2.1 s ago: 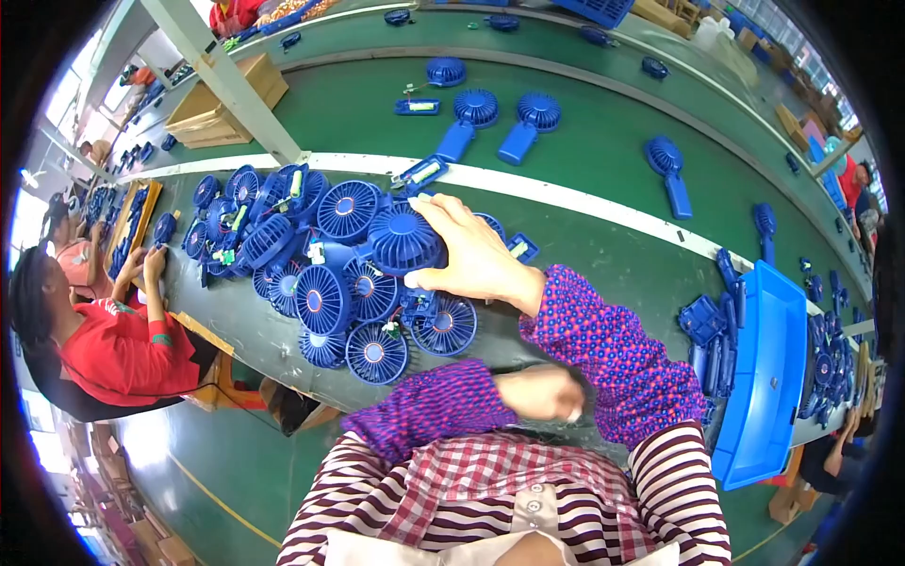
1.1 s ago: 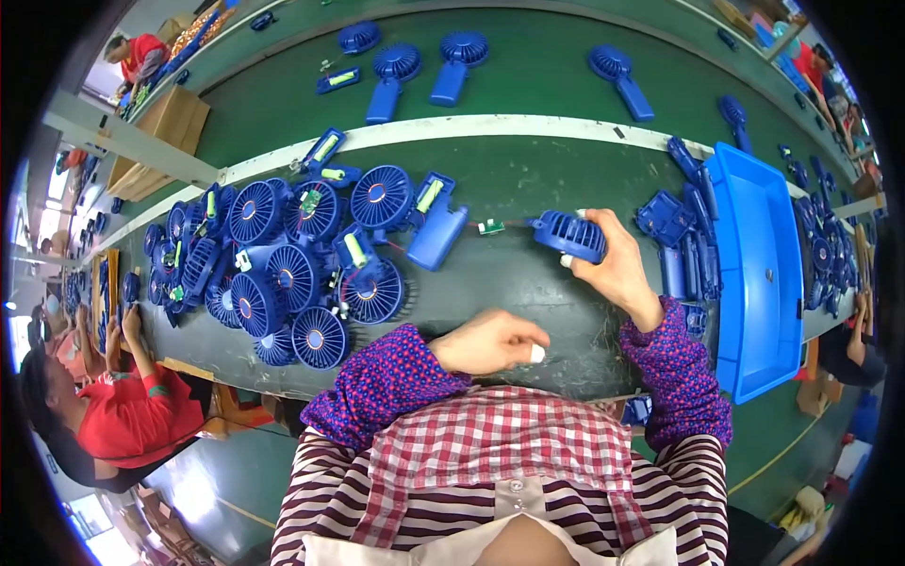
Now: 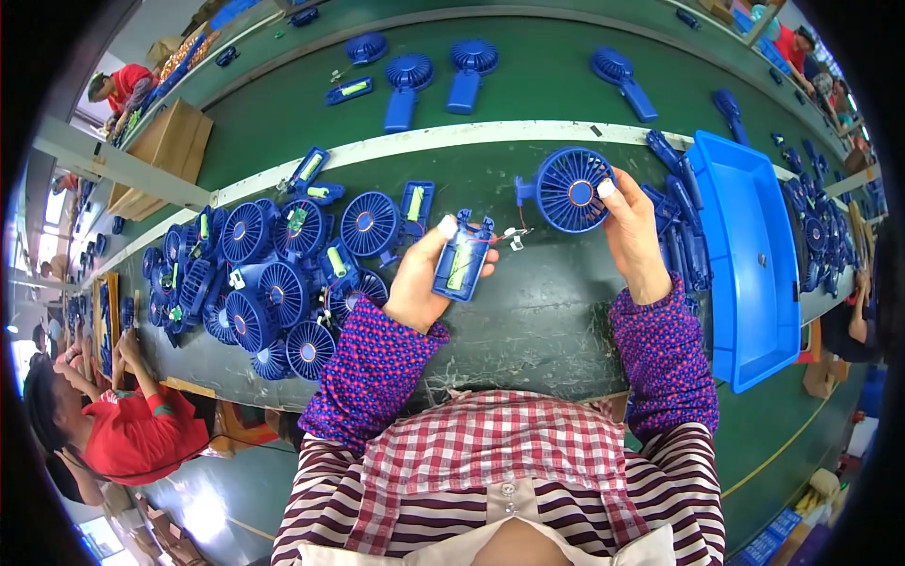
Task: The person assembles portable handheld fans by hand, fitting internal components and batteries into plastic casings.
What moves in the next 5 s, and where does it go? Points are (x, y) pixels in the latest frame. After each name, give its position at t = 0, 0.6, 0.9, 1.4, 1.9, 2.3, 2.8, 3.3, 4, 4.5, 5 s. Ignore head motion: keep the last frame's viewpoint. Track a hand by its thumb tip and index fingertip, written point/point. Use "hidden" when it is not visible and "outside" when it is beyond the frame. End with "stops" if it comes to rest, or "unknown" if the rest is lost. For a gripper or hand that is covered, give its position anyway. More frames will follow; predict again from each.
blue round fan head: (574, 190) (531, 201) (520, 212) (491, 214) (334, 203) (389, 201) (501, 240) (535, 258) (530, 239) (526, 227) (454, 203)
blue handle casing with green battery: (462, 260) (490, 289) (491, 294) (474, 274) (370, 299) (411, 304) (469, 317) (502, 332) (503, 316) (481, 306) (454, 294)
blue round fan head: (366, 47) (366, 47) (366, 47) (366, 47) (366, 47) (366, 47) (366, 47) (366, 47) (305, 203) (326, 229) (326, 229)
left hand: (455, 223)/(482, 226) (514, 271)/(513, 254) (517, 274)/(516, 262) (490, 275)/(479, 266) (344, 240)/(375, 247) (392, 247)/(419, 254) (493, 277)/(500, 287) (524, 297)/(523, 308) (524, 280)/(524, 290) (500, 250)/(503, 240) (450, 237)/(471, 248)
right hand: (602, 184)/(593, 164) (545, 156)/(526, 157) (527, 166)/(510, 164) (497, 165)/(480, 160) (418, 256)/(394, 235) (429, 260)/(410, 244) (445, 132)/(451, 121) (450, 76)/(452, 54) (340, 224)/(324, 186) (355, 315)/(326, 282) (515, 274)/(510, 250)

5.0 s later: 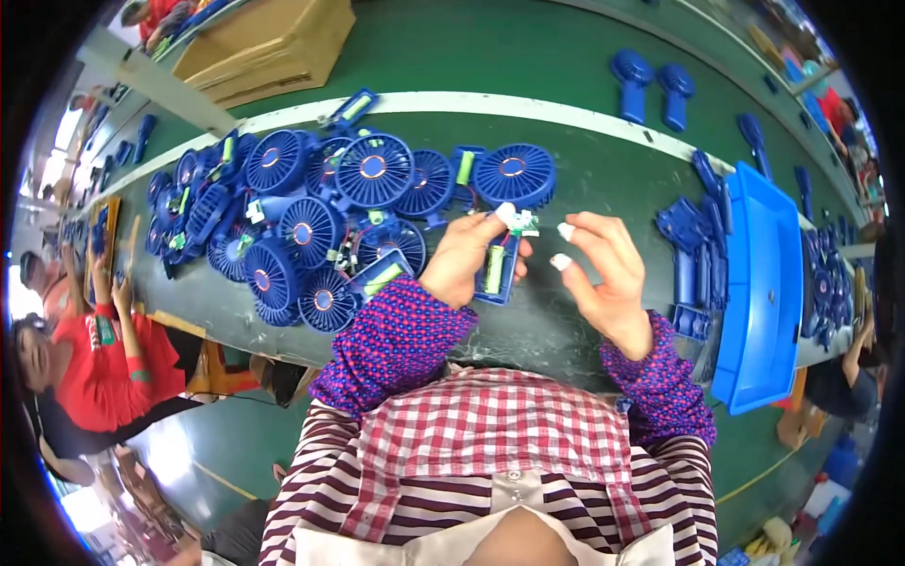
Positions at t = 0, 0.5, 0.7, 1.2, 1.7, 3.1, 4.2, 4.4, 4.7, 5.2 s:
blue round fan head: (515, 175) (530, 192) (526, 187) (527, 198) (521, 211) (522, 215) stops
blue handle casing with green battery: (496, 266) (504, 282) (503, 281) (515, 284) (509, 292) (503, 295) stops
left hand: (505, 208)/(521, 224) (514, 228)/(533, 241) (513, 227)/(529, 238) (519, 226)/(530, 247) (515, 244)/(525, 253) (513, 251)/(519, 264) stops
right hand: (567, 258)/(571, 233) (545, 249)/(550, 232) (543, 250)/(547, 237) (541, 259)/(538, 249) (532, 279)/(528, 274) stops

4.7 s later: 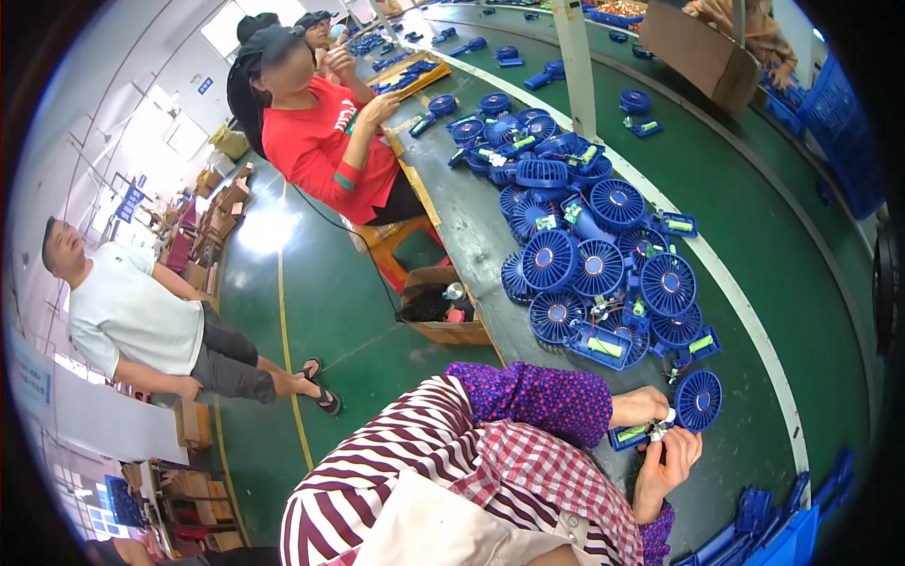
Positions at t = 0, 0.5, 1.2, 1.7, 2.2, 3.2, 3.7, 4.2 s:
blue handle casing with green battery: (632, 434) (633, 435) (635, 434) (637, 433) (627, 441) (647, 453) stops

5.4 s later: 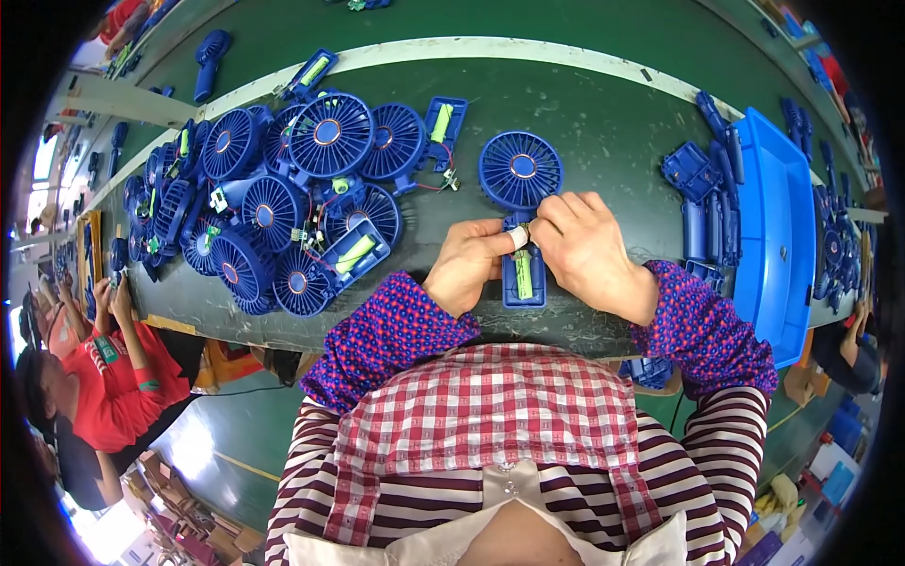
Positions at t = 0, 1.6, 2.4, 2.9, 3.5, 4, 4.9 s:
blue round fan head: (520, 170) (479, 133) (472, 143) (508, 160) (505, 162) (495, 161) (508, 167)
blue handle casing with green battery: (523, 269) (526, 219) (520, 230) (531, 253) stops
blue plastic handle cover: hidden hidden hidden hidden (652, 140) (593, 233) (542, 249)
left hand: (521, 230)/(531, 234) (510, 194)/(517, 180) (510, 208)/(511, 184) (525, 216)/(531, 212) (530, 219)/(537, 215) (517, 214)/(525, 215) (506, 190)/(539, 213)
right hand: (546, 244)/(547, 237) (518, 213)/(547, 167) (539, 235)/(543, 185) (705, 119)/(706, 113) (656, 153)/(667, 108) (601, 264)/(621, 214) (552, 278)/(563, 222)

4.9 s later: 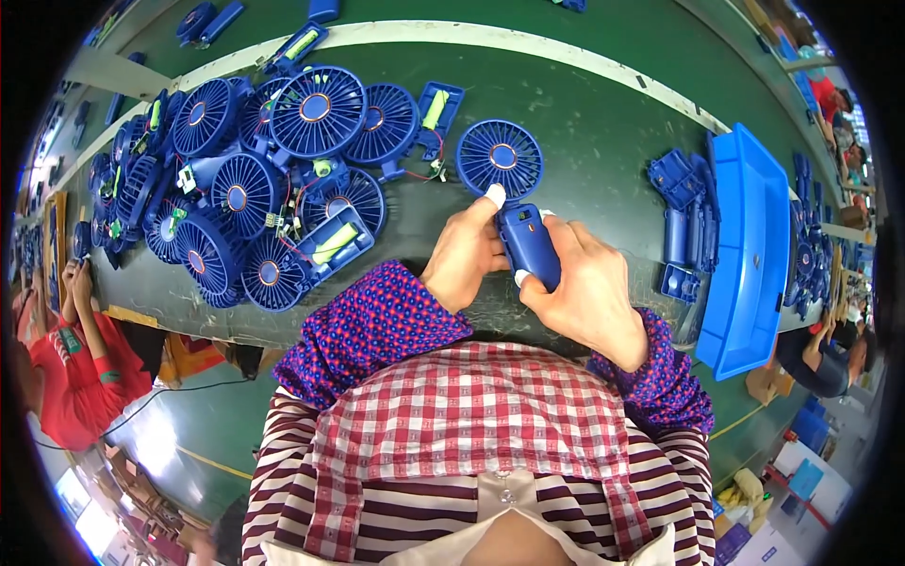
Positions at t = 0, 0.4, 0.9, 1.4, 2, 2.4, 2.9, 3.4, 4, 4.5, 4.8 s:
blue round fan head: (499, 160) (498, 158) (502, 160) (501, 146) (516, 132) (512, 117) (509, 113) (510, 106) outside outside outside
blue plastic handle cover: (530, 246) (525, 243) (526, 249) (531, 240) (544, 240) (544, 223) (538, 220) (540, 206) (605, 1) (633, 18) (633, 18)
blue handle casing with green battery: (676, 32) (676, 32) (676, 32) (676, 32) (676, 32) (676, 32) (676, 32) (676, 32) (676, 32) (676, 32) (627, 87)
left hand: (497, 184)/(526, 209) (496, 185)/(528, 207) (525, 205)/(534, 216) (519, 199)/(529, 206) (518, 202)/(531, 191) (518, 184)/(528, 179) (522, 210)/(525, 172) (515, 183)/(519, 159) (520, 199)/(519, 169) (530, 206)/(533, 179) (531, 204)/(529, 169)
right hand: (539, 276)/(553, 220) (532, 269)/(546, 217) (528, 273)/(549, 214) (523, 274)/(549, 240) (508, 250)/(511, 246) (509, 232)/(507, 220) (510, 232)/(506, 208) (504, 219)/(515, 176) (585, 16)/(611, 5) (629, 17)/(674, 21) (661, 4)/(702, 15)

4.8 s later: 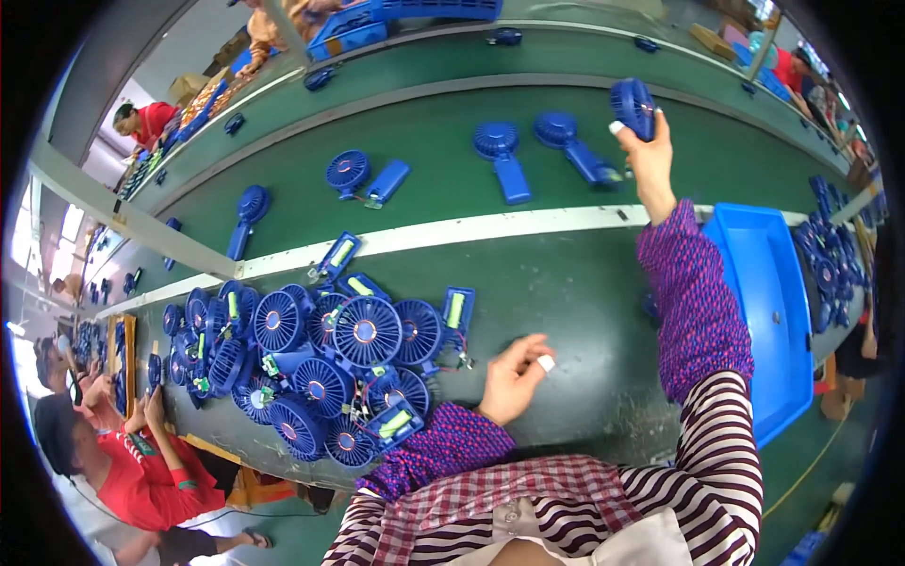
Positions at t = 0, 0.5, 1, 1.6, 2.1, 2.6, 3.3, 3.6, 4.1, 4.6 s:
blue round fan head: (633, 109) (591, 245) (542, 284) (575, 281) (552, 337) (536, 318) (507, 315) (522, 320) (499, 296) (497, 294)
blue handle casing with green battery: (618, 229) (553, 351) (520, 376) (524, 409) (509, 380) (512, 383) (494, 383) (497, 386) (546, 354) (526, 364)
left hand: (551, 361)/(545, 332) (571, 370)/(568, 352) (530, 398)/(519, 359) (539, 387)/(540, 387) (518, 368)/(527, 360) (521, 374)/(529, 363) (511, 348)/(512, 358) (519, 353)/(521, 364) (513, 331)/(524, 326) (503, 334)/(523, 334)
right hand: (624, 128)/(662, 114) (577, 264)/(586, 253) (554, 285)/(592, 244) (574, 288)/(586, 253) (561, 345)/(566, 292) (534, 330)/(548, 275) (545, 368)/(532, 361) (546, 376)/(544, 370) (539, 358)/(536, 353) (538, 369)/(538, 366)

